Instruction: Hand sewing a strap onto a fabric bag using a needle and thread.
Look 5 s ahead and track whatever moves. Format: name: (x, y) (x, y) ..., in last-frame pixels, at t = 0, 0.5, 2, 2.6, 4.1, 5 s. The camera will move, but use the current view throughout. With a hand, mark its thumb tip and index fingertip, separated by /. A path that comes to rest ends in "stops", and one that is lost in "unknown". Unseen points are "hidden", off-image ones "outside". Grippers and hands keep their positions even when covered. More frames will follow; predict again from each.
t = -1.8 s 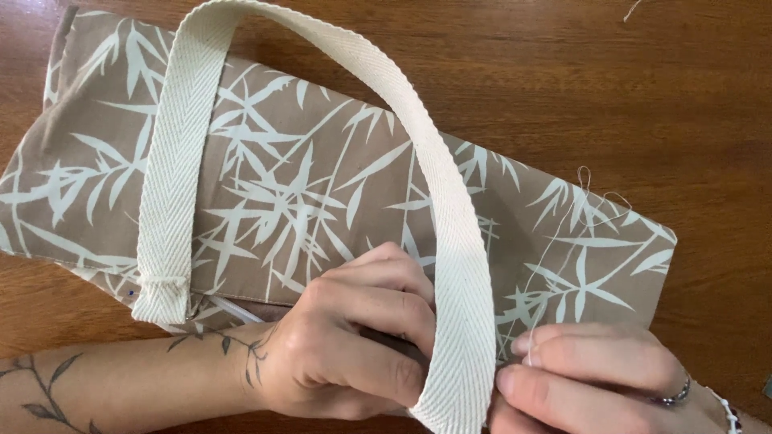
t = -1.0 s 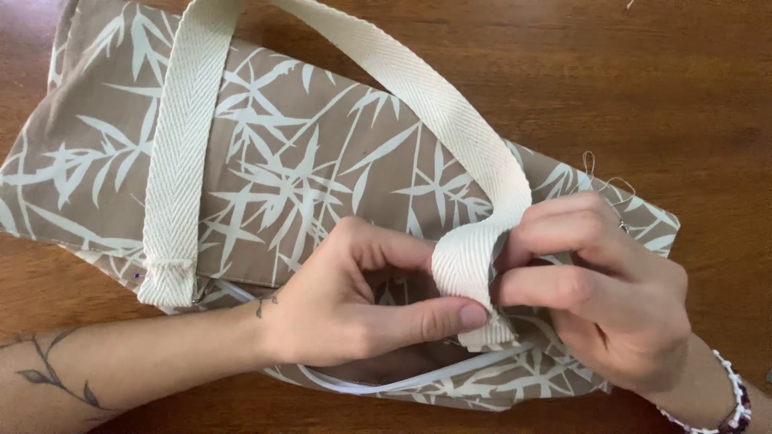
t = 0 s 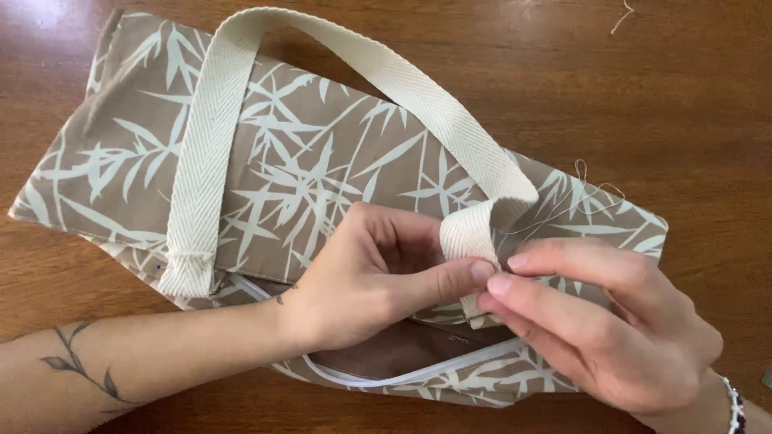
brown leaf-print fabric bag: (350, 217) (346, 215) (353, 212) (367, 208) (340, 245) (339, 211)
cream woven strap: (356, 54) (356, 54) (374, 57) (386, 47) (284, 143) (305, 126)
sewing needle with white thread: (498, 275) (565, 349) (493, 333) hidden (538, 354) (479, 355)
left hand: (482, 275)/(489, 278) (486, 275)/(481, 287) (477, 309)/(474, 289) (465, 338)/(464, 335) outside/(493, 397) (461, 374)/(413, 365)
right hand: (486, 290)/(499, 280) (592, 382)/(582, 364) (499, 329)/(594, 318) (469, 382)/(562, 341) (547, 347)/(538, 350) (461, 385)/(462, 367)

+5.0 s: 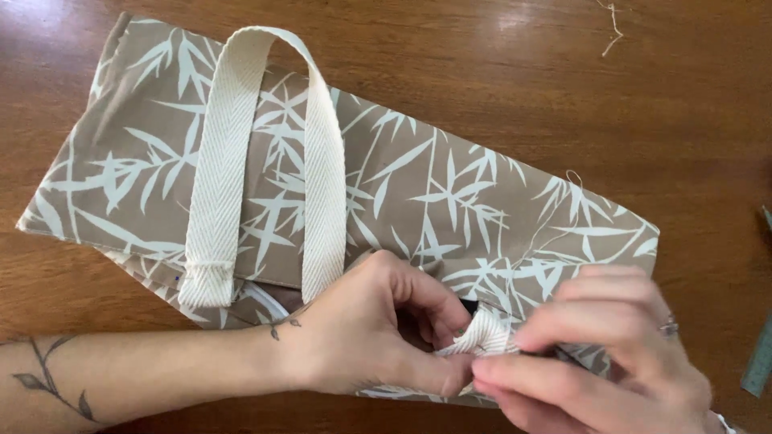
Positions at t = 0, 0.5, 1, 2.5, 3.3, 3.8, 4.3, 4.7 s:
brown leaf-print fabric bag: (356, 219) (360, 229) (366, 232) (368, 237) (355, 239) stops
cream woven strap: (323, 139) (325, 148) (324, 151) (330, 156) (328, 157) (331, 152) stops
sewing needle with white thread: (495, 353) (488, 364) outside hidden (563, 361) (706, 263) outside (737, 123)
left hand: (476, 371)/(431, 365) (484, 377)/(453, 374) (486, 377)/(449, 373) (486, 384)/(459, 376) (485, 384)/(434, 379) (488, 385)/(417, 371) (482, 387)/(413, 367) (477, 389)/(422, 380)
right hand: (480, 382)/(479, 365) (487, 372)/(492, 366) outside (547, 231)/(535, 167) (597, 345)/(589, 350) (751, 264)/(743, 269) outside (697, 115)/(744, 99)

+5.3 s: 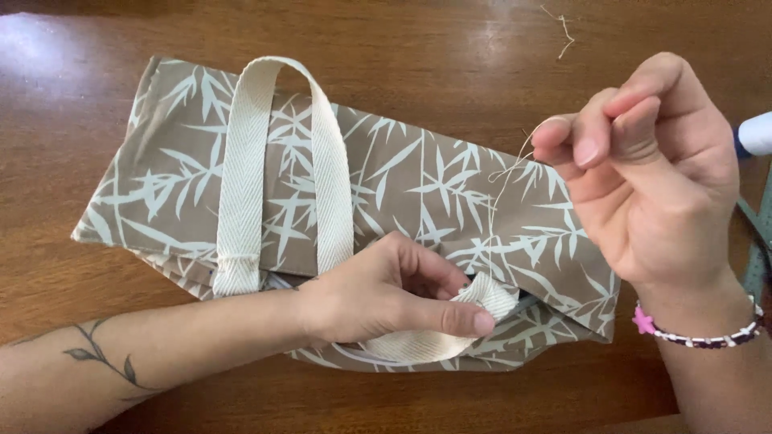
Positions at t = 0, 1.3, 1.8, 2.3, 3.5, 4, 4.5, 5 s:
brown leaf-print fabric bag: (359, 224) (379, 222) (379, 222) (379, 222) (358, 217) stops
sewing needle with white thread: (613, 118) hidden (546, 136) (603, 87) (519, 335) (520, 343) stops
right hand: (637, 103)/(621, 115) (530, 132)/(547, 118) (553, 122)/(560, 118) (630, 113)/(620, 94) (557, 337)/(544, 326) (547, 348)/(540, 335) (540, 349)/(535, 334) (546, 351)/(529, 346)

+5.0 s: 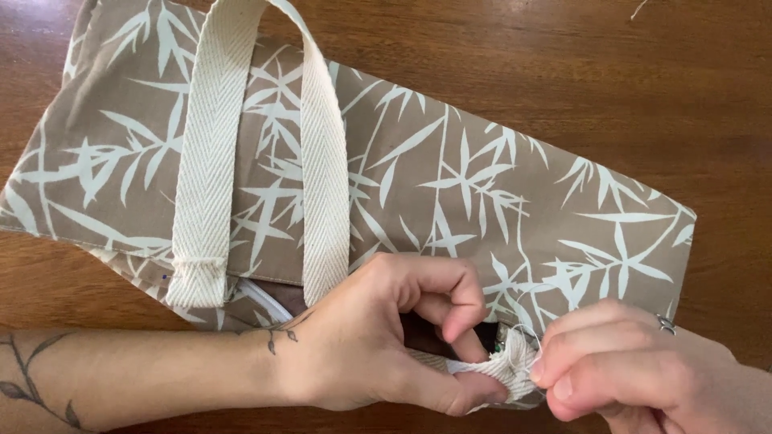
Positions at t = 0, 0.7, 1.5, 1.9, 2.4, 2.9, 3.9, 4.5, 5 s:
brown leaf-print fabric bag: (357, 217) (359, 215) (365, 217) (367, 213) (370, 213) (369, 214) (366, 216) (370, 218) (374, 222)
sewing needle with white thread: (538, 389) (528, 388) (524, 315) (522, 287) (519, 288) (527, 288) (533, 281) (531, 298) (553, 412)
left hand: (494, 398)/(438, 342) (498, 391)/(429, 333) (513, 380)/(535, 354) (514, 328)/(521, 327) (521, 352)/(520, 327) (519, 342)/(523, 328) (514, 341)/(515, 328) (512, 391)/(524, 352) (484, 419)/(483, 410)
right hand: (578, 404)/(557, 396) (568, 417)/(538, 400) (548, 335)/(547, 319) (529, 291)/(516, 278) (524, 283)/(510, 272) (533, 266)/(520, 256) (539, 265)/(539, 258) (543, 309)/(539, 291) (555, 411)/(563, 406)

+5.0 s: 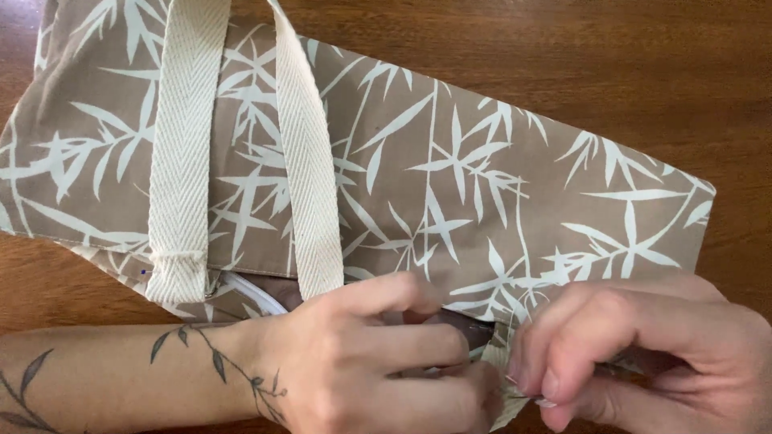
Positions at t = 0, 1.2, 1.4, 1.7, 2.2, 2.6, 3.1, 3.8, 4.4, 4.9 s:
sewing needle with white thread: (538, 401) (522, 388) (529, 379) (517, 299) (517, 314) (515, 311) stops
left hand: (452, 411)/(463, 400) (452, 414)/(453, 398) (493, 378)/(491, 383) (499, 354)/(512, 330) (501, 340)/(515, 321) (502, 334)/(507, 314) (501, 334)/(507, 316) (501, 333)/(502, 318) stops
right hand: (538, 401)/(551, 394) (532, 373)/(544, 394) (539, 357)/(550, 379) (517, 301)/(512, 285) (527, 289)/(518, 310) (530, 283)/(520, 308) (531, 277)/(520, 305) (533, 279)/(523, 306) (543, 280)/(527, 308) (550, 278)/(528, 307)

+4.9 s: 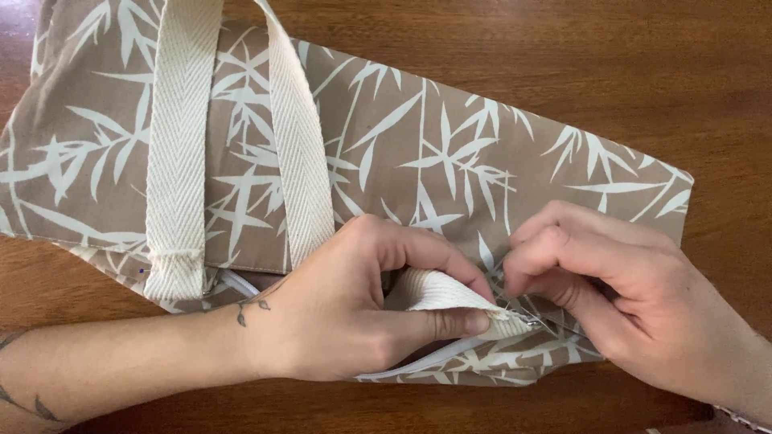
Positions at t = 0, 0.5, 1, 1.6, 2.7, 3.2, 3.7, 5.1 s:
brown leaf-print fabric bag: (347, 198) (348, 198) (350, 197) (345, 199) (338, 216) (339, 223) (339, 231) (350, 213)
cream woven strap: (296, 116) (296, 117) (298, 117) (295, 120) (287, 122) (282, 127) (277, 130) (303, 107)
sewing needle with white thread: (505, 301) (506, 302) (503, 306) (495, 318) hidden hidden hidden outside
left hand: (492, 329)/(490, 315) (492, 327)/(491, 316) (492, 328)/(498, 312) (489, 305)/(490, 293) (480, 290)/(460, 288) (468, 357)/(444, 353) (467, 344)/(447, 340) (468, 284)/(467, 273)
right hand: (539, 272)/(518, 300) (560, 272)/(519, 299) (528, 276)/(518, 306) (521, 322)/(515, 271) unknown

